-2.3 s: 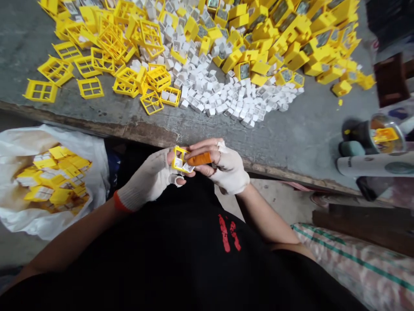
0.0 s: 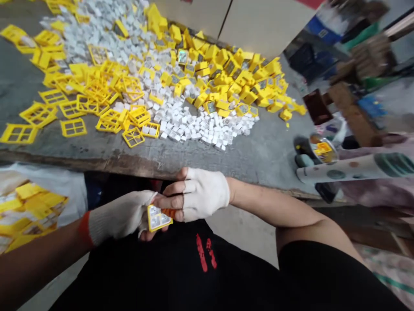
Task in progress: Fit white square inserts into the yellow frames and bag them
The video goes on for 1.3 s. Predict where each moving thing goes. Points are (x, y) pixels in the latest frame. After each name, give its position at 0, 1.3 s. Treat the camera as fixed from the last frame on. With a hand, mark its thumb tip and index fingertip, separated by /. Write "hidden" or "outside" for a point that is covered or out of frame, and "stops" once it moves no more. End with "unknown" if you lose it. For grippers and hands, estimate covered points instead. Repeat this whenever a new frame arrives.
yellow four-pane frame: (159, 217) (154, 188)
orange hand tool: (169, 212) (193, 139)
white square insert: (164, 220) (158, 192)
white square insert: (155, 212) (150, 184)
left hand: (167, 199)/(166, 215) (151, 187)/(155, 175)
right hand: (169, 217)/(161, 212) (190, 150)/(183, 141)

